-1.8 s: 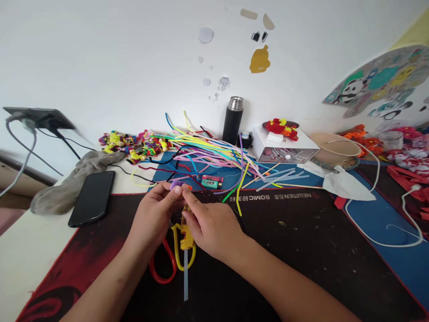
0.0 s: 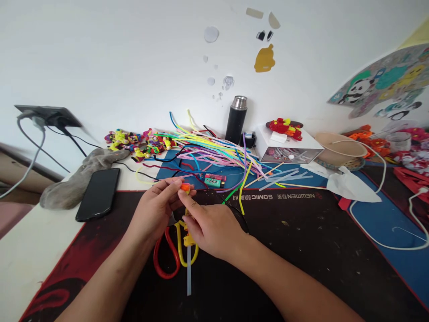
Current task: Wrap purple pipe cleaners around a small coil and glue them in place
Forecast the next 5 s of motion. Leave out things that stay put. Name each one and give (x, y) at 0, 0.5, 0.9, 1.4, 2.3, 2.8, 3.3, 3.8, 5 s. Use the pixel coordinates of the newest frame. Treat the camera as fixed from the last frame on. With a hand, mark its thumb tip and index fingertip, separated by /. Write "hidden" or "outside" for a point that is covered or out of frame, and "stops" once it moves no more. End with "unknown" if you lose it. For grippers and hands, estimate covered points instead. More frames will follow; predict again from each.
small purple, orange and yellow pipe cleaner coil: (185, 188) (188, 191) (194, 193) (196, 194) (197, 194) (195, 202) (195, 201) (195, 203) (195, 197)
left hand: (186, 180)/(182, 181) (190, 181)/(187, 178) (197, 188)/(195, 177) (201, 190)/(197, 179) (202, 202)/(203, 183) (197, 208)/(199, 199) (197, 207)/(197, 195) (197, 207)/(197, 201) (193, 201)/(195, 196)
right hand: (186, 218)/(178, 195) (196, 194)/(197, 182) (192, 199)/(191, 195) (193, 200)/(194, 197) (198, 197)/(200, 196) (194, 202)/(196, 202) (194, 203)/(198, 201) (193, 205)/(197, 204) (194, 200)/(199, 203)

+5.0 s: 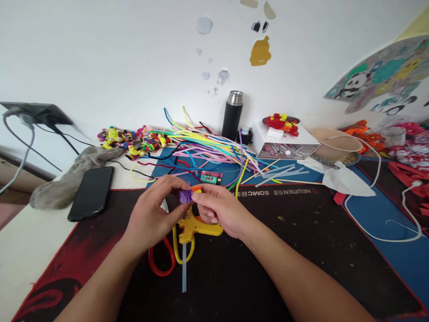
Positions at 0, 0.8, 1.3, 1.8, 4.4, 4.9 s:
small purple, orange and yellow pipe cleaner coil: (189, 194) (190, 194) (195, 189) (196, 186) (200, 182) (195, 187)
left hand: (188, 198)/(189, 194) (189, 197)/(189, 192) (191, 202)/(182, 170) (155, 165)/(151, 175) (143, 172)/(133, 152) (196, 200)/(195, 174)
right hand: (187, 197)/(194, 201) (192, 195)/(197, 199) (195, 191)/(198, 193) (197, 191)/(195, 187) (197, 184)/(200, 183) (193, 188)/(195, 187)

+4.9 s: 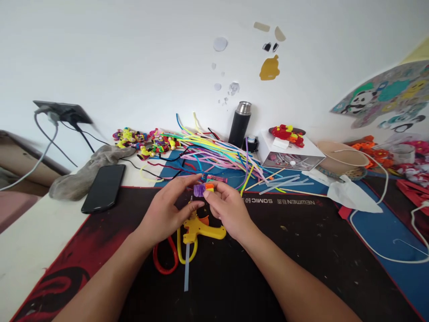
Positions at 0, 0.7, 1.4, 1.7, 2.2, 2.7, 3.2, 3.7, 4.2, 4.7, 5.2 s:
small purple, orange and yellow pipe cleaner coil: (202, 190) (198, 195) (197, 196) (196, 194) (196, 194) (193, 189) (195, 192) (198, 187) stops
left hand: (202, 202)/(203, 177) (196, 197)/(201, 195) (196, 197)/(199, 196) (194, 195)/(196, 193) (195, 196)/(196, 194) (192, 191)/(193, 189) (193, 194)/(199, 190) (199, 189)/(196, 182) (197, 193)/(197, 178) (190, 189)/(192, 191) (190, 189)/(190, 193)
right hand: (201, 190)/(202, 190) (196, 195)/(199, 195) (195, 195)/(198, 198) (199, 192)/(199, 197) (201, 187)/(202, 199) (203, 185)/(199, 196) (199, 188)/(201, 195) (200, 189)/(202, 186) (198, 189)/(198, 193) (198, 188)/(203, 192) (196, 189)/(203, 195)

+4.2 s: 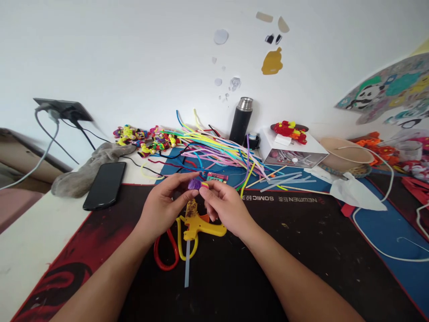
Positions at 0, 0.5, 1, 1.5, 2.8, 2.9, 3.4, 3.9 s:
small purple, orange and yellow pipe cleaner coil: (196, 183) (199, 181) (199, 183) (199, 184) (206, 181) (205, 183) (198, 192) (199, 193)
left hand: (197, 190)/(198, 176) (190, 186)/(192, 188) (190, 186)/(190, 191) (189, 187)/(189, 190) (167, 166)/(157, 165) (173, 169)/(168, 165) (202, 198)/(201, 188) (204, 198)/(205, 188)
right hand: (198, 186)/(198, 190) (198, 185)/(203, 190) (196, 187)/(203, 192) (196, 187)/(202, 192) (211, 172)/(212, 198) (210, 172)/(212, 199) (204, 179)/(210, 204) (203, 181)/(208, 204)

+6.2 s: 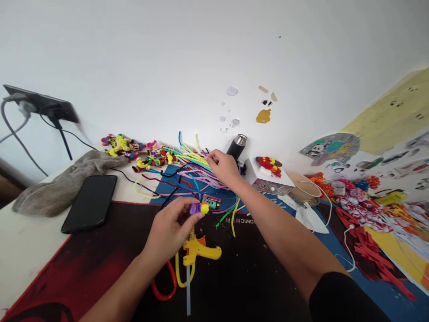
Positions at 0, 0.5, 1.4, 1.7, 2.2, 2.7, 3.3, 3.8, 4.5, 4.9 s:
small purple, orange and yellow pipe cleaner coil: (199, 208) (188, 197) (199, 218) (206, 232) (206, 235) (208, 243) (183, 213) (174, 207) (171, 205) (174, 208)
long purple pipe cleaners: hidden (232, 187) (218, 262) (212, 264) (218, 268) (218, 274) (200, 251) (192, 249) (188, 257) (187, 256)
yellow hot glue gun: (196, 248) (196, 248) (196, 248) (196, 248) (196, 248) (196, 248) (196, 248) (192, 246) (223, 205) (220, 210)
left hand: (200, 212)/(199, 206) (195, 199)/(187, 195) (205, 217)/(204, 216) (217, 228)/(213, 237) (222, 234)/(214, 240) (224, 242)/(213, 251) (194, 206)/(185, 212) (183, 198)/(175, 204) (179, 193)/(173, 200) (184, 196)/(176, 203)
right hand: (207, 158)/(207, 161) (231, 160)/(233, 170) (222, 204)/(222, 211) (221, 206)/(222, 213) (213, 215)/(212, 222) (217, 213)/(210, 217) (204, 227)/(203, 220) (195, 268)/(198, 240) (216, 213)/(211, 216) (212, 213)/(209, 221)

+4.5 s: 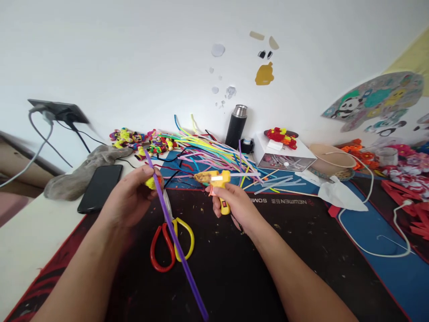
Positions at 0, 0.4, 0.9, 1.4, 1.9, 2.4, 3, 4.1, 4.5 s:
small purple, orange and yellow pipe cleaner coil: (151, 182) (158, 185) (179, 199) stops
long purple pipe cleaners: (173, 233) (174, 232) (193, 240) (195, 239) stops
left hand: (158, 168)/(155, 177) (166, 172)/(162, 181) (191, 192)/(183, 201) (192, 194)/(185, 204) (191, 197)/(186, 206) stops
right hand: (209, 189)/(206, 194) (202, 189)/(205, 199) (216, 178)/(212, 187) (212, 182)/(208, 197) (210, 184)/(211, 204) (210, 184)/(213, 206) (209, 184)/(214, 207) stops

